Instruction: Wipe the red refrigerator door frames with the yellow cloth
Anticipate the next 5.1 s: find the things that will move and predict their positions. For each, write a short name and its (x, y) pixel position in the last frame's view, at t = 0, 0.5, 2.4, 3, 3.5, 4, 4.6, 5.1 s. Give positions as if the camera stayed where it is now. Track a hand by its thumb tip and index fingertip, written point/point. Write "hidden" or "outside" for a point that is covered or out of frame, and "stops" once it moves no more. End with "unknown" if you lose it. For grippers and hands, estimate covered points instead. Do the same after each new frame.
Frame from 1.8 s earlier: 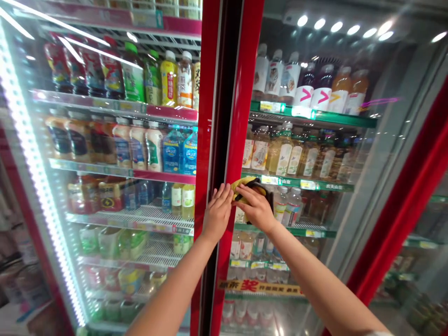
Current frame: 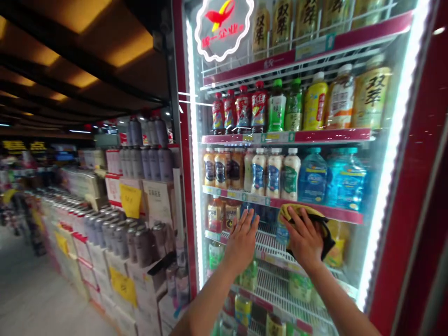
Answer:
yellow and black cloth: (305, 227) (212, 202) (80, 315) hidden hidden hidden hidden hidden
red-framed glass refrigerator door with lit logo: (280, 191) (280, 191) (217, 214) (306, 259) hidden hidden hidden hidden
left hand: (249, 236)/(259, 216) (180, 210)/(182, 195) (106, 204)/(123, 189) outside unknown
right hand: (292, 228)/(278, 216) (203, 208)/(192, 202) (101, 276)/(121, 273) outside unknown

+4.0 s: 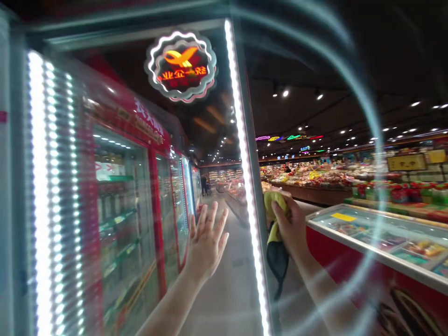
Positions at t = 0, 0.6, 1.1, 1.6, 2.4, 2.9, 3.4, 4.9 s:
yellow and black cloth: (277, 233) (215, 158) (221, 142) (220, 143) (214, 154) (215, 151) (206, 150) (170, 149)
red-framed glass refrigerator door with lit logo: (150, 210) (165, 191) (165, 181) (168, 183) (166, 184) (170, 187) (170, 189) (190, 196)
left hand: (223, 232)/(228, 210) (191, 179)/(193, 164) (184, 167)/(181, 151) (188, 162)/(186, 148) (191, 164)/(189, 149) (172, 163)/(172, 150) (150, 160)/(144, 143) (122, 178)/(116, 159)
right hand: (275, 203)/(275, 200) (211, 141)/(209, 135) (215, 136)/(210, 126) (212, 137)/(204, 129) (205, 145)/(199, 137) (205, 143)/(200, 138) (194, 142)/(189, 136) (159, 140)/(155, 131)

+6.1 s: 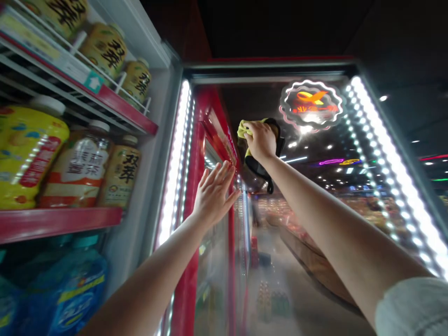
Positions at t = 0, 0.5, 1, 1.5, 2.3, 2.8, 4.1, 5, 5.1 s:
yellow and black cloth: (260, 145) (237, 143) (224, 143) (196, 143) (200, 144) (208, 147) (241, 152) (280, 149) (296, 149)
red-framed glass refrigerator door with lit logo: (280, 224) (279, 216) (275, 215) (269, 216) (263, 215) (264, 217) (278, 221) (280, 216) (281, 216)
left hand: (239, 190)/(236, 166) (221, 204)/(213, 175) (221, 205)/(212, 176) (221, 205)/(212, 179) (197, 203)/(187, 187) (172, 192)/(166, 175) (207, 181)/(207, 164) (250, 171)/(248, 151) (253, 171)/(251, 152)
right hand: (246, 135)/(240, 127) (223, 133)/(216, 125) (208, 135)/(202, 127) (181, 130)/(176, 120) (181, 142)/(171, 129) (190, 147)/(183, 140) (228, 143)/(222, 138) (269, 145)/(260, 133) (283, 142)/(275, 130)

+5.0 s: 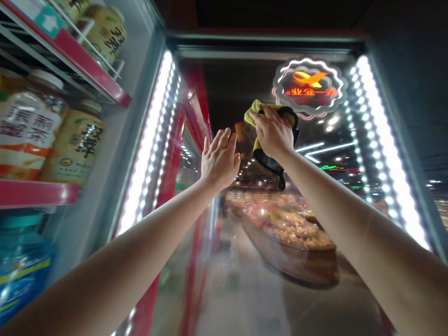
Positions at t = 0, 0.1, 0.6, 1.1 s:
yellow and black cloth: (272, 134) (289, 135) (306, 134) (327, 135)
left hand: (237, 155)/(236, 134) (240, 156)/(239, 136) (252, 157)/(253, 134) (269, 161)/(274, 141)
right hand: (260, 128)/(251, 116) (275, 125)/(268, 114) (294, 124)/(286, 111) (314, 127)/(305, 111)

